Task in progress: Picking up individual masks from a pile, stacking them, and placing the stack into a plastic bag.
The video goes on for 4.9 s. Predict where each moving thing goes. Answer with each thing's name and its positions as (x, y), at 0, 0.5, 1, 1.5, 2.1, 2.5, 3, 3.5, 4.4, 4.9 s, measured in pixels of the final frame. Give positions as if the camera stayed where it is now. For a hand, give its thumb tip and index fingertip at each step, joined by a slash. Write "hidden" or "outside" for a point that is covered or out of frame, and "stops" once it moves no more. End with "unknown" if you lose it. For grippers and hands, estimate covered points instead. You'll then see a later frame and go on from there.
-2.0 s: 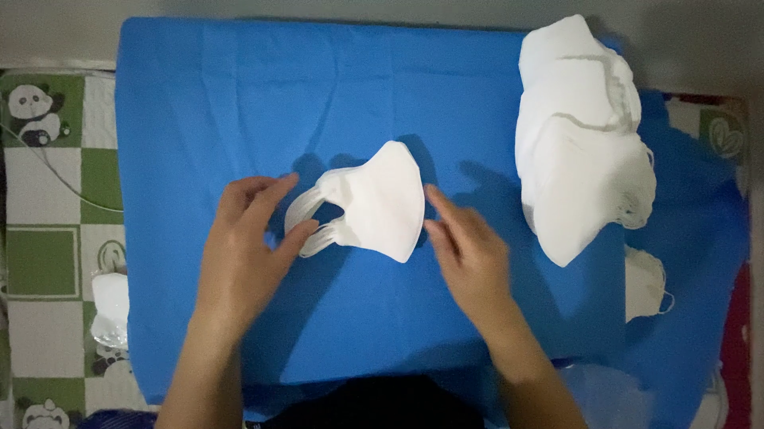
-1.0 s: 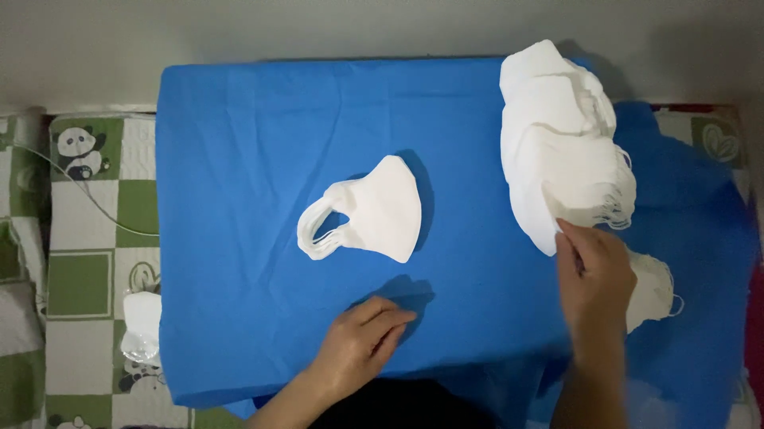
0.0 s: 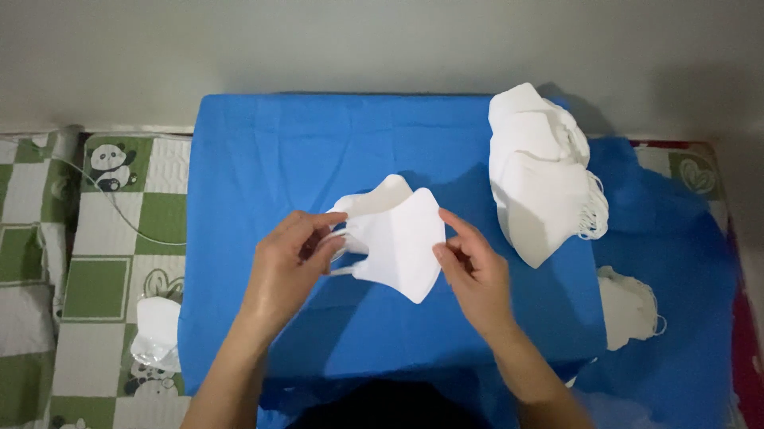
white face mask: (396, 244) (383, 232) (378, 221) (381, 220) (381, 220) (381, 220) (381, 220) hidden hidden hidden
white face mask: hidden hidden hidden hidden (545, 199) (557, 199) (420, 303) (389, 222) (380, 218) (381, 220)
left hand: (340, 241)/(344, 219) (324, 227)/(325, 205) (323, 227)/(325, 207) (321, 223)/(302, 188) (402, 326)/(414, 312) (400, 325)/(414, 314) (392, 306)/(397, 270) (321, 211)/(328, 200) (325, 219)/(324, 200) (333, 224)/(320, 194)
right hand: (441, 248)/(446, 214) (418, 235)/(413, 210) (412, 222)/(400, 200) (486, 226)/(485, 202) (519, 238)/(532, 211) (543, 237)/(547, 223) (471, 302)/(466, 311) (432, 225)/(435, 193) (415, 223)/(403, 203) (448, 224)/(442, 202)

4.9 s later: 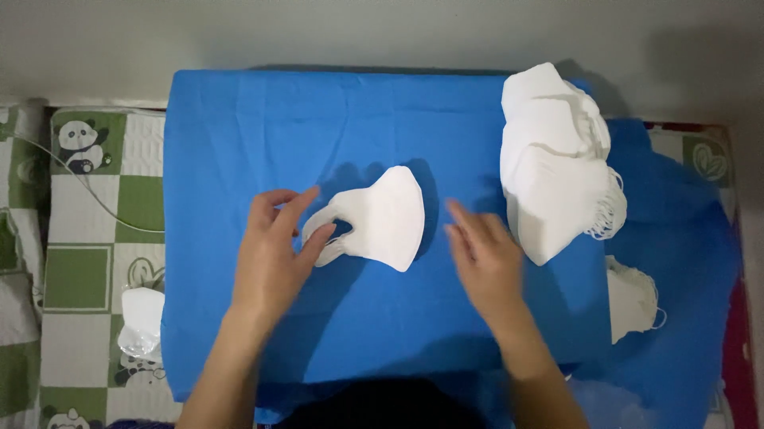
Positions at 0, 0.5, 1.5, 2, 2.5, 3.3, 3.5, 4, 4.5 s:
stack of white masks: (380, 220) (380, 220) (380, 220) (380, 220) (380, 220) (378, 220) (378, 225) (382, 290) (387, 297)
white face mask: hidden (561, 200) (440, 326) (396, 227) (380, 213) hidden hidden hidden hidden
left hand: (328, 229)/(314, 197) (418, 333)/(429, 318) (399, 319)/(406, 300) (328, 215)/(336, 201) (327, 207)/(328, 194) (406, 209)/(368, 187) (403, 221)/(373, 189) (378, 290)/(377, 266) (393, 292)/(383, 280)
right hand: (456, 228)/(450, 206) (523, 245)/(552, 211) (487, 325)/(479, 318) (439, 237)/(454, 196) (418, 218)/(418, 186) (393, 243)/(429, 185) (392, 248)/(435, 188) (407, 297)/(416, 247) (406, 313)/(429, 256)

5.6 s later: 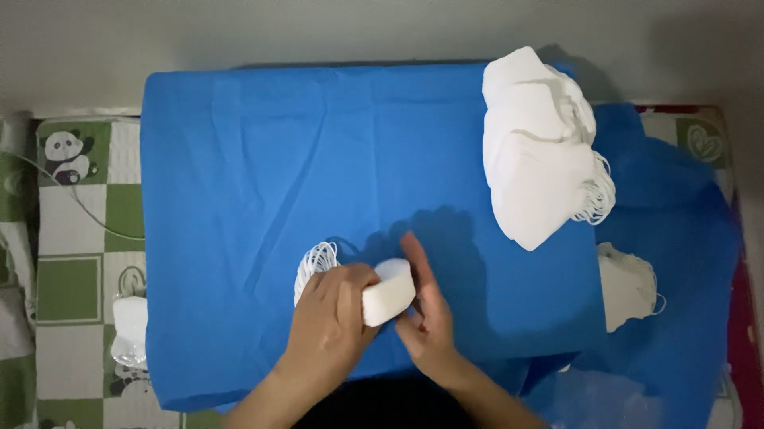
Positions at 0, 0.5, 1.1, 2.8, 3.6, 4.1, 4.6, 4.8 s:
stack of white masks: (376, 293) (376, 294) (375, 299) (393, 268) (393, 268) (393, 268) (393, 268) (388, 257)
clear plastic bag: hidden hidden hidden hidden hidden (346, 182) (297, 159) (298, 157)
left hand: (382, 297)/(372, 281) (384, 301)/(372, 278) (379, 299)/(372, 286) (336, 313)/(332, 267) (297, 295)/(291, 248) (345, 254)/(298, 174) (272, 183)/(220, 131) (303, 201)/(299, 142)
right hand: (393, 303)/(416, 243) (401, 312)/(407, 251) (397, 306)/(396, 261) unknown

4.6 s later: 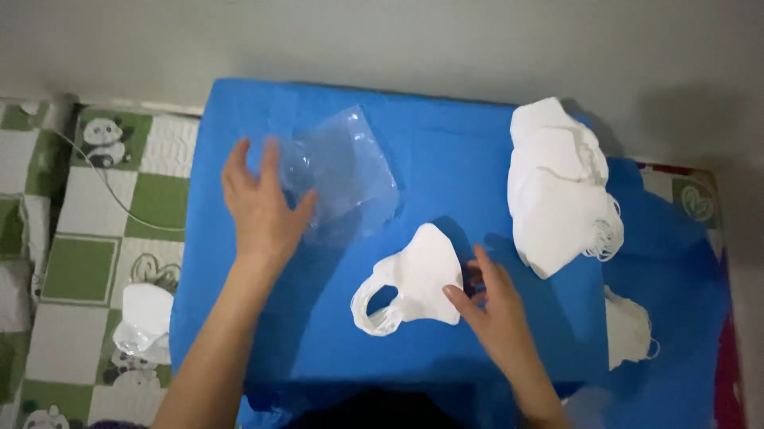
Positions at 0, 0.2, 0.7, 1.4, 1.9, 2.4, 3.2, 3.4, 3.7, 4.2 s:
stack of white masks: (417, 280) (415, 275) (388, 293) (369, 260) (366, 264) (360, 263) (359, 252) (362, 252) (359, 239) (360, 239)
clear plastic bag: (337, 175) (339, 174) (359, 190) (361, 183) (356, 196) (354, 199) (347, 194) (350, 197) (343, 193) (342, 206)
left hand: (309, 194)/(275, 141) (335, 215)/(345, 160) (360, 222)/(366, 203) (346, 233)/(358, 214) (362, 255)/(299, 197) (354, 251)/(303, 197) (322, 269)/(303, 207) (312, 258)/(300, 220) (321, 275)/(318, 256) (335, 281)/(323, 246)
right hand: (444, 288)/(476, 248) (430, 279)/(466, 240) (407, 292)/(417, 258) (389, 256)/(383, 228) (381, 271)/(378, 228) (378, 270)/(355, 251) (370, 256)/(342, 240) (361, 252)/(340, 242) (386, 230)/(327, 231) (356, 239)/(334, 225)

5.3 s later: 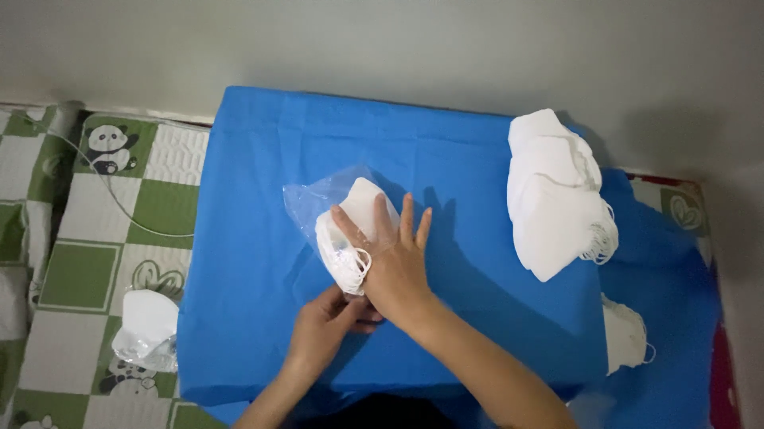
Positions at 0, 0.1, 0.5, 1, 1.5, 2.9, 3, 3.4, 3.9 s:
left hand: (362, 297)/(372, 294) (368, 302)/(369, 295) (365, 294)/(365, 295) (385, 302)/(383, 314) (375, 308)/(396, 314) (343, 283)/(316, 226) (343, 284)/(319, 227) (318, 271)/(319, 222) (319, 279)/(313, 249)
right hand: (344, 257)/(333, 211) (336, 263)/(336, 209) (338, 255)/(342, 202) (352, 247)/(340, 207) (330, 248)/(314, 210) (364, 252)/(348, 219) (366, 254)/(349, 226) (365, 246)/(338, 230) (355, 270)/(329, 248)

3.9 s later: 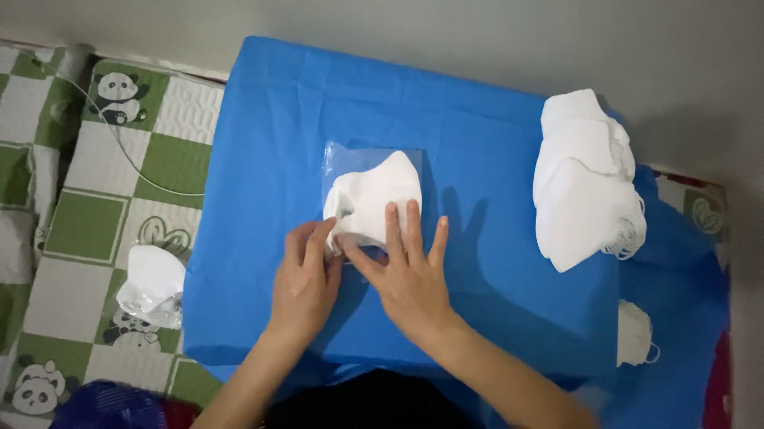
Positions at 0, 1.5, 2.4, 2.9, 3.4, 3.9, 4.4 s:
stack of white masks: (374, 200) (358, 197) (360, 195) (360, 197) (365, 193) stops
clear plastic bag: (372, 203) (355, 206) (358, 205) (357, 206) (366, 195) (366, 189) (363, 188)
left hand: (334, 253)/(331, 222) (331, 243)/(341, 210) (314, 221)/(343, 199) (342, 265)/(347, 242) (334, 250)/(329, 244) (332, 215)/(323, 216) (328, 216)/(320, 223)
right hand: (374, 248)/(350, 222) (366, 273)/(352, 248) (388, 293)/(371, 268) (411, 253)/(395, 250) (400, 230)/(399, 237) (404, 215)/(404, 228) (403, 208)/(409, 227)

